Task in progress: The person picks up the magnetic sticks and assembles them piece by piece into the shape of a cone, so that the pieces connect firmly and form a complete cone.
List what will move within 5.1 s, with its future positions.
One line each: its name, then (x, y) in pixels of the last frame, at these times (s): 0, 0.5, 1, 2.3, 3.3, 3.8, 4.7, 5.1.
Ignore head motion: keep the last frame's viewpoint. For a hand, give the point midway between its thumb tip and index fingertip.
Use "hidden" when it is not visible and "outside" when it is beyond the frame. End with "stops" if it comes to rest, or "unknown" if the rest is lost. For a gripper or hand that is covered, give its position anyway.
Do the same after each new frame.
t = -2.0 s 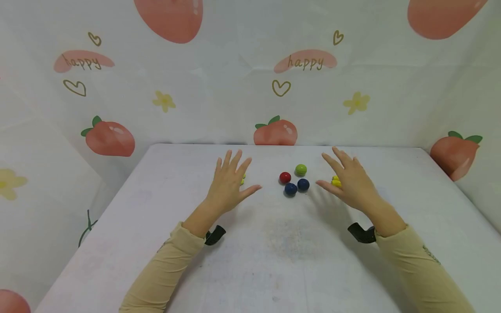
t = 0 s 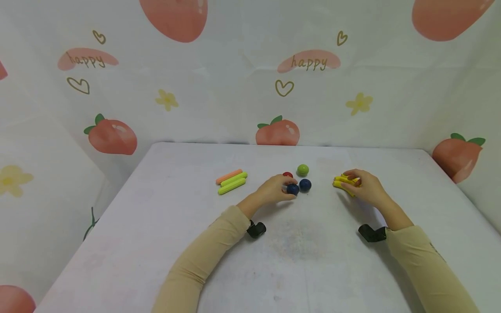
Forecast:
blue magnetic ball: (293, 190) (289, 195) (284, 198) (281, 205) (285, 206) (288, 208) (299, 204) (297, 216)
curved yellow magnetic stick: (344, 186) (343, 186) (342, 191) (304, 208) (298, 224) (286, 231) (283, 216) (277, 217)
left hand: (295, 193) (291, 197) (286, 200) (280, 206) (283, 207) (286, 208) (281, 214) (276, 209)
right hand: (342, 180) (343, 184) (340, 191) (299, 209) (290, 214) (285, 213) (296, 208) (297, 218)

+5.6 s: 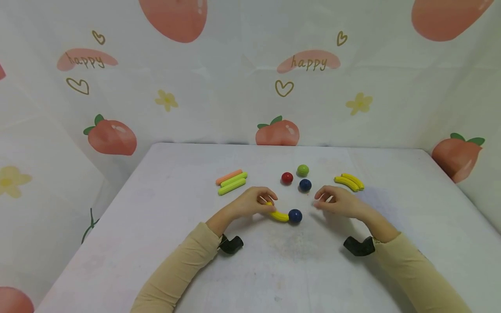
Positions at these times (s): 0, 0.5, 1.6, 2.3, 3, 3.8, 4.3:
curved yellow magnetic stick: (348, 182) (346, 181) (344, 185) (335, 189) (323, 199) (314, 205) (314, 205)
right hand: (314, 205) (341, 182) (344, 186) (333, 190) (320, 198) (311, 201) (311, 201)

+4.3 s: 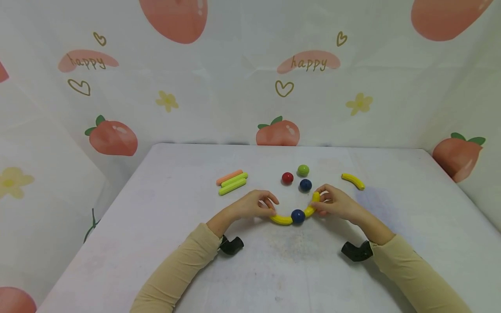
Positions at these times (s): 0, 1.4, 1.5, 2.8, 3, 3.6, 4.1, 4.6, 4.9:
blue magnetic ball: (298, 217) (313, 230) (313, 230) (314, 230) (313, 229) (313, 230) stops
red magnetic ball: (287, 178) (287, 178) (287, 178) (285, 182) (284, 184) (283, 196) (282, 200) stops
curved yellow magnetic stick: (279, 220) (293, 235) (293, 235) (293, 236) (293, 237) (294, 239) (295, 243) stops
curved yellow magnetic stick: (314, 205) (314, 210) (314, 210) (311, 210) (310, 210) (308, 210) (306, 210) stops
left hand: (275, 210) (285, 214) (283, 207) (288, 183) (287, 185) (284, 197) (283, 202) stops
right hand: (311, 201) (308, 209) (308, 210) (305, 210) (305, 209) (303, 210) (301, 210) stops

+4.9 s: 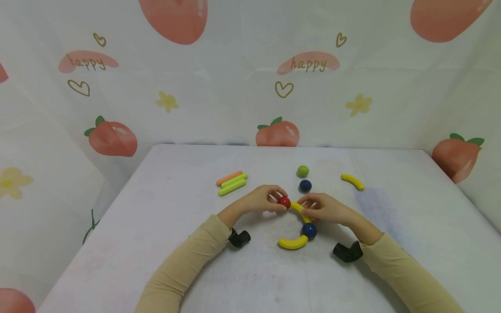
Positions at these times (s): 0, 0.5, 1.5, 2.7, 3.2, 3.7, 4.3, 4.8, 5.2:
blue magnetic ball: (309, 231) (308, 233) (274, 235) (273, 232) (271, 233) (268, 230) stops
red magnetic ball: (284, 203) (286, 203) (296, 205) (300, 210) (302, 217) (303, 223) stops
curved yellow magnetic stick: (293, 244) (290, 245) (260, 223) (262, 218) (263, 217) (264, 213) stops
curved yellow magnetic stick: (303, 211) (303, 213) (293, 227) (294, 230) (292, 234) (288, 238) stops
left hand: (285, 205) (286, 204) (293, 205) (264, 211) (268, 210) (271, 205) stops
right hand: (298, 211) (297, 211) (292, 209) (296, 213) (298, 220) (302, 227) (313, 209) (338, 184) (348, 178)

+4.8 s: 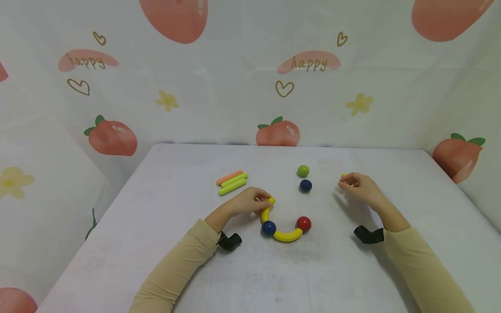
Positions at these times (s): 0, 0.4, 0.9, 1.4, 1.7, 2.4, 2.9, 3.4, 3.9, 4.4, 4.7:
curved yellow magnetic stick: (351, 179) (353, 179) (354, 180) (353, 180) (351, 181) (337, 185) (328, 193) (321, 200) (318, 205) (316, 207) (315, 207)
right hand: (339, 184) (349, 178) (352, 178) (353, 182) (350, 182) (334, 187) (323, 195) (316, 203) (315, 206) stops

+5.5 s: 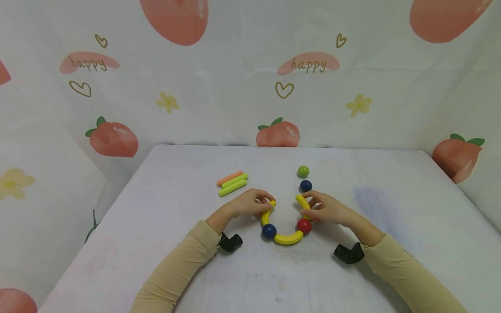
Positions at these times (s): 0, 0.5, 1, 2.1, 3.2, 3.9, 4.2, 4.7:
blue magnetic ball: (269, 232) (275, 236) (288, 244) (297, 246) stops
red magnetic ball: (304, 226) (307, 224) (312, 222) (318, 221) stops
blue magnetic ball: (306, 186) (306, 186) (306, 186) (306, 186) (306, 186) (304, 189) (298, 191) (289, 194)
curved yellow magnetic stick: (266, 215) (268, 218) (275, 225) (279, 234) stops
curved yellow magnetic stick: (289, 240) (296, 241) (309, 241) (317, 240) stops
left hand: (271, 207) (274, 210) (277, 217) (278, 211) (309, 187) (305, 193) (300, 194) (292, 197)

